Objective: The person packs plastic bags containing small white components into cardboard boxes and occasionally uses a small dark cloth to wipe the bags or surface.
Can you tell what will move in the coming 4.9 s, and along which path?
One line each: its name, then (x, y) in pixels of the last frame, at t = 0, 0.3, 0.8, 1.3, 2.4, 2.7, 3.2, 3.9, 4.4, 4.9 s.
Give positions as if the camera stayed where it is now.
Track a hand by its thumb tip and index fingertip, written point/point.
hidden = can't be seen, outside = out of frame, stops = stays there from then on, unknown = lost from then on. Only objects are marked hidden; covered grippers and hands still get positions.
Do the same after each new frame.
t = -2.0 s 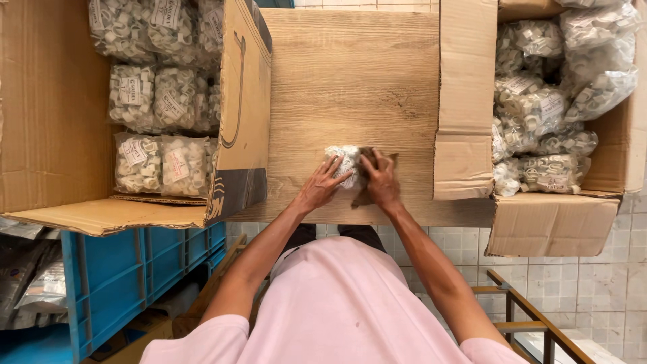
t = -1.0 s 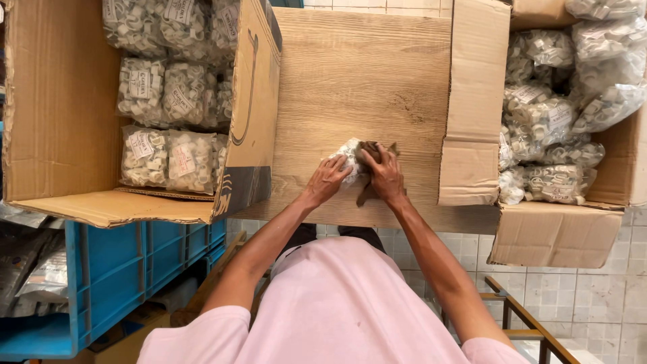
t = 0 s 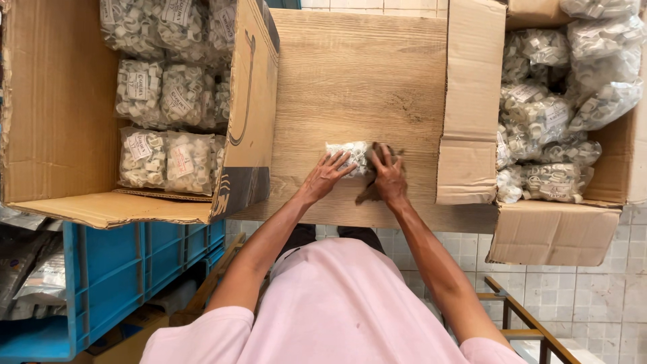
small dark brown cloth: (379, 169) (375, 171) (384, 159) (385, 172) (366, 165) (371, 164) (357, 168) (360, 171) (370, 163) (361, 163)
left hand: (333, 176)/(356, 165) (334, 176)/(356, 166) (342, 169)/(354, 164) (339, 169)/(349, 157) (337, 177)/(343, 151) (329, 178)/(345, 150) (343, 172)/(347, 154) (341, 174)/(341, 153) stops
right hand: (384, 170)/(370, 152) (380, 171)/(366, 156) (386, 165)/(374, 148) (387, 170)/(373, 156) (365, 166)/(360, 149) (370, 164)/(368, 144) (357, 166)/(351, 151) (357, 172)/(350, 159) (370, 159)/(362, 145) (357, 164)/(347, 149)

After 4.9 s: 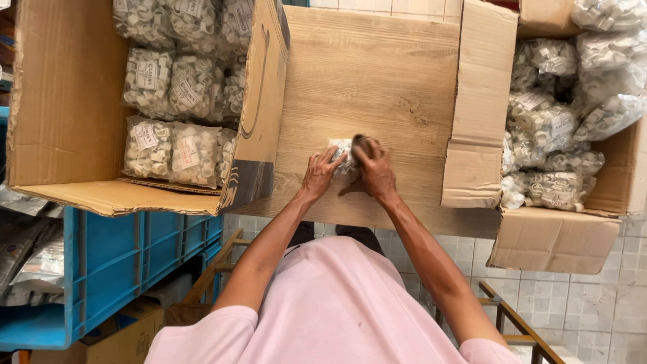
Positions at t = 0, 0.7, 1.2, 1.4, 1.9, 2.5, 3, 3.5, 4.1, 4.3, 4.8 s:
clear bag of white clips: (345, 156) (345, 157) (351, 156) (353, 156) (353, 160) (350, 172) (368, 159) (180, 82) (135, 67) (141, 69) (139, 72)
small dark brown cloth: (365, 164) (370, 165) (378, 178) (383, 177) (381, 189) stops
left hand: (330, 170)/(346, 156) (330, 171)/(346, 162) (333, 173)/(346, 162) (340, 170)/(352, 154) (348, 177)/(347, 144) (333, 194)/(352, 169) (343, 178)/(367, 166) (146, 106)/(156, 85) (94, 83)/(117, 66) (105, 101)/(131, 75) (138, 105)/(139, 64)
right hand: (362, 164)/(352, 148) (364, 162)/(362, 152) (376, 177)/(376, 157) (382, 176)/(392, 151) (346, 177)/(352, 176) (356, 172)/(361, 165) (389, 164)/(389, 136) (169, 68)/(177, 37) (143, 77)/(157, 44) (138, 83)/(153, 46) (159, 66)/(141, 29)

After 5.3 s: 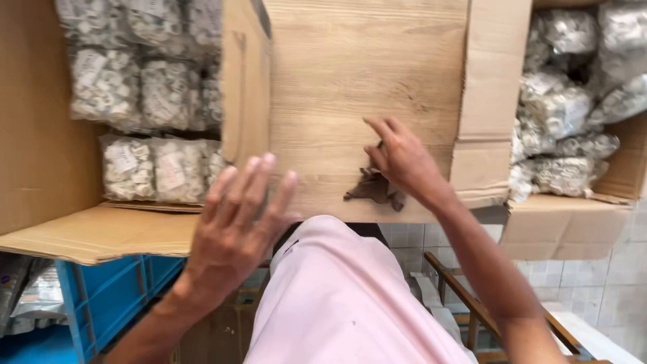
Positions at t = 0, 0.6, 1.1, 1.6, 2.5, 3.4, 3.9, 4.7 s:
small dark brown cloth: (376, 186) (373, 186) (361, 148) (369, 128) (384, 175) (445, 208) stops
clear bag of white clips: (559, 111) (559, 111) (559, 111) (559, 111) (559, 111) (562, 122) (558, 143) (374, 204)
left hand: (302, 213)/(293, 177) (333, 178)/(339, 161) (309, 180)/(314, 161) (300, 183)/(301, 165) (357, 188)/(366, 174) (559, 162)/(608, 126) (534, 156)/(575, 153) (358, 203)/(386, 201)
right hand: (366, 148)/(365, 119) (380, 193)/(378, 172) (367, 153)/(370, 130) (370, 122)/(380, 112) (377, 194)/(387, 171) (561, 135)/(555, 133) (567, 160)/(554, 157) (386, 213)/(386, 189)

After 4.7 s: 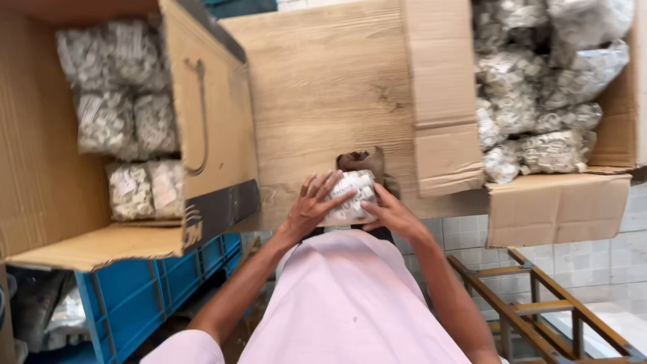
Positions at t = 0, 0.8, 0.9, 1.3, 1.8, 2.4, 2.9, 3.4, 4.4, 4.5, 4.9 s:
small dark brown cloth: (366, 165) (360, 181) (358, 180) (362, 178) (365, 175) (347, 167) (361, 160) (348, 166) (350, 172) (361, 168) (365, 164)
clear bag of white clips: (349, 197) (323, 168) (321, 164) (311, 167) (322, 170) stops
left hand: (333, 198)/(357, 193) (318, 184)/(317, 165) (328, 180)/(314, 164) (314, 182)/(303, 158) (331, 190)/(325, 163) (328, 187)/(323, 161) (327, 189)/(325, 162) (327, 189)/(325, 163) (313, 188)/(328, 167) (315, 190)/(325, 166) (332, 190)/(325, 163)
right hand: (360, 204)/(361, 182) (344, 180)/(345, 156) (346, 184)/(348, 156) (350, 176)/(353, 151) (358, 172)/(350, 153) (346, 166)/(327, 156) (358, 156)/(341, 142) (349, 169)/(327, 157) (349, 168)/(329, 159) (361, 162)/(345, 149) (363, 161)/(348, 147)

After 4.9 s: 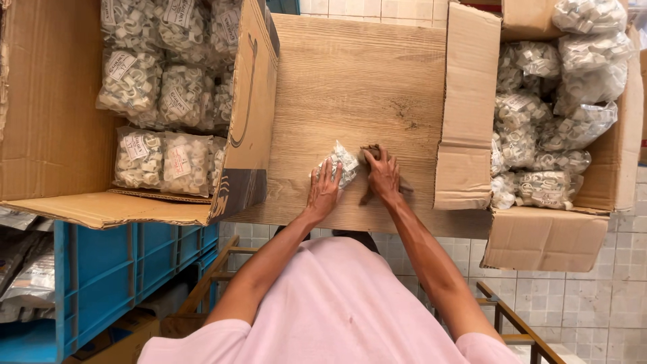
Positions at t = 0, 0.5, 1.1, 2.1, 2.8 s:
small dark brown cloth: (378, 172) (363, 178) (362, 171) (368, 181) (365, 179)
left hand: (341, 192)/(340, 165) (337, 193)/(341, 166) (327, 187)/(344, 171) (326, 183)/(344, 173) (327, 185)/(346, 178)
right hand: (377, 168)/(365, 153) (365, 176)/(349, 164) (365, 170)/(350, 155) (370, 181)/(356, 163) (367, 176)/(352, 162)

